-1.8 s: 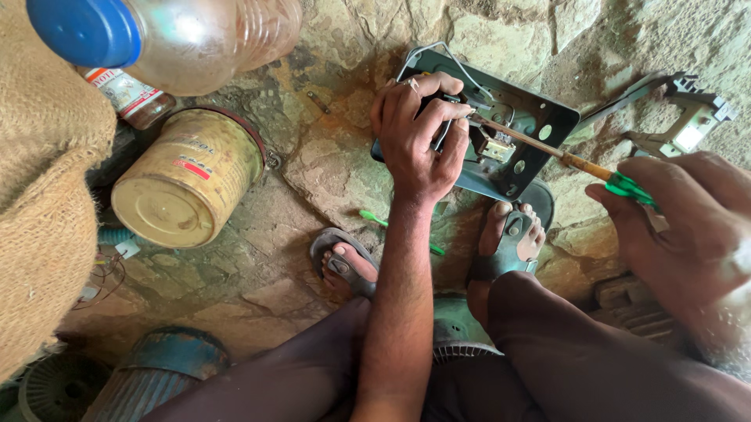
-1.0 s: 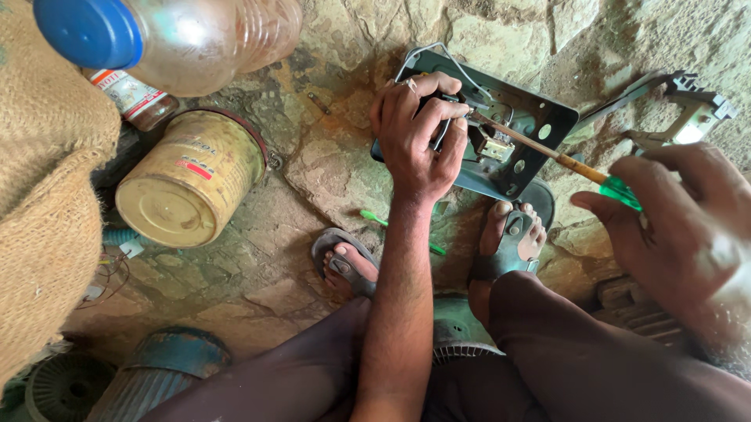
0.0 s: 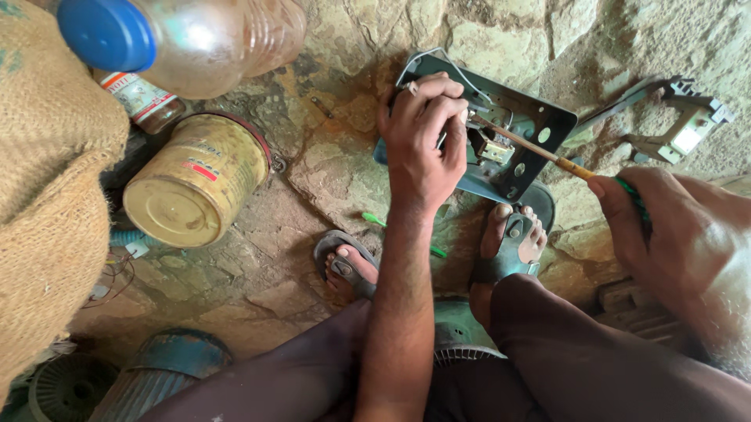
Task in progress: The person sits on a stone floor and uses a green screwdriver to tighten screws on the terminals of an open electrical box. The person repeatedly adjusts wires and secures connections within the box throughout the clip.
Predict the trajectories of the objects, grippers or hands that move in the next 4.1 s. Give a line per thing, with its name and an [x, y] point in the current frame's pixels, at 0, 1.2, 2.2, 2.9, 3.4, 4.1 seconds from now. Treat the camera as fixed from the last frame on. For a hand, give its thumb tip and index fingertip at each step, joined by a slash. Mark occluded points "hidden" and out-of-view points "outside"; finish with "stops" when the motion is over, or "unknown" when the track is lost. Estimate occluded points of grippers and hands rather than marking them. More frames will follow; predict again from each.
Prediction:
green-handled screwdriver: [562, 163] [581, 163] [571, 165] [573, 162] [570, 162] [564, 143]
right hand: [594, 180]/[614, 183] [611, 173]/[633, 183] [597, 196]/[629, 189] [586, 197]/[620, 185] [588, 192]/[623, 179] [602, 184]/[658, 189]

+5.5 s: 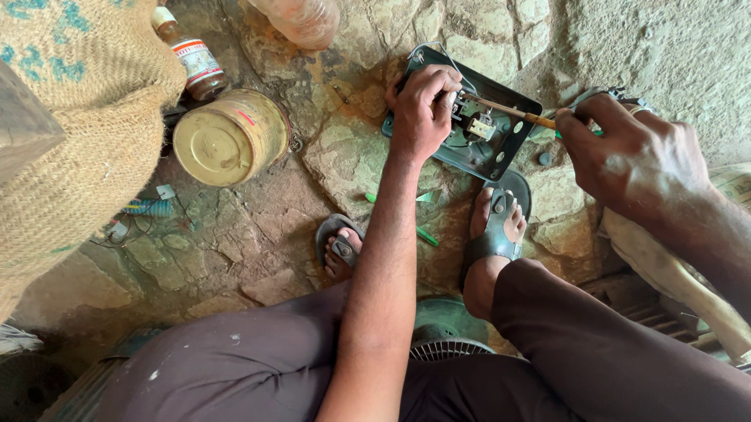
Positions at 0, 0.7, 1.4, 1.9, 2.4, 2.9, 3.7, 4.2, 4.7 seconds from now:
right hand: [572, 142]/[565, 122] [571, 140]/[564, 123] [550, 138]/[575, 142] [576, 127]/[564, 108] [562, 130]/[571, 107] [550, 134]/[573, 128] [546, 126]/[571, 130] [572, 125]/[570, 104] [562, 122]/[566, 101]

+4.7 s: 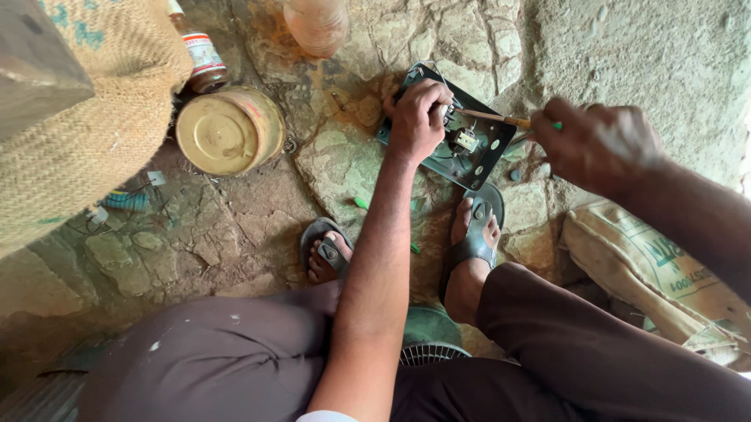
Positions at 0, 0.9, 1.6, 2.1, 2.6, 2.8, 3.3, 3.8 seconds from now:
green-handled screwdriver: [512, 121] [512, 116] [511, 120] [508, 121] [511, 122] [513, 121] [494, 103] [489, 100]
left hand: [439, 103]/[443, 101] [437, 101]/[444, 101] [437, 102]/[442, 99] [439, 101]/[444, 98] [441, 102]/[446, 99] [445, 108]/[449, 100] [453, 116]/[445, 95] [452, 114]/[445, 96]
right hand: [541, 134]/[543, 117] [545, 123]/[546, 108] [525, 137]/[546, 131] [526, 146]/[544, 120] [523, 136]/[553, 148] [526, 134]/[557, 143] [516, 119]/[526, 102] [532, 100]/[509, 91]

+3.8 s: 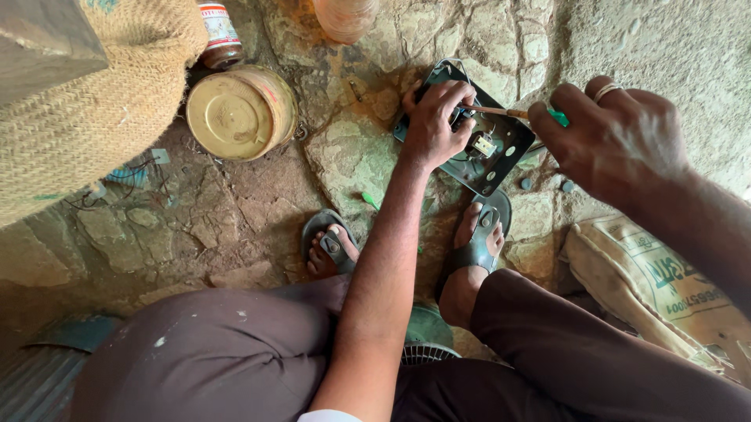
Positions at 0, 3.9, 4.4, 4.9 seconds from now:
green-handled screwdriver: [516, 114] [529, 130] [521, 122] [517, 122]
right hand: [560, 121]/[538, 108] [547, 143]/[557, 137] [536, 139]/[551, 133] [529, 138]/[542, 134]

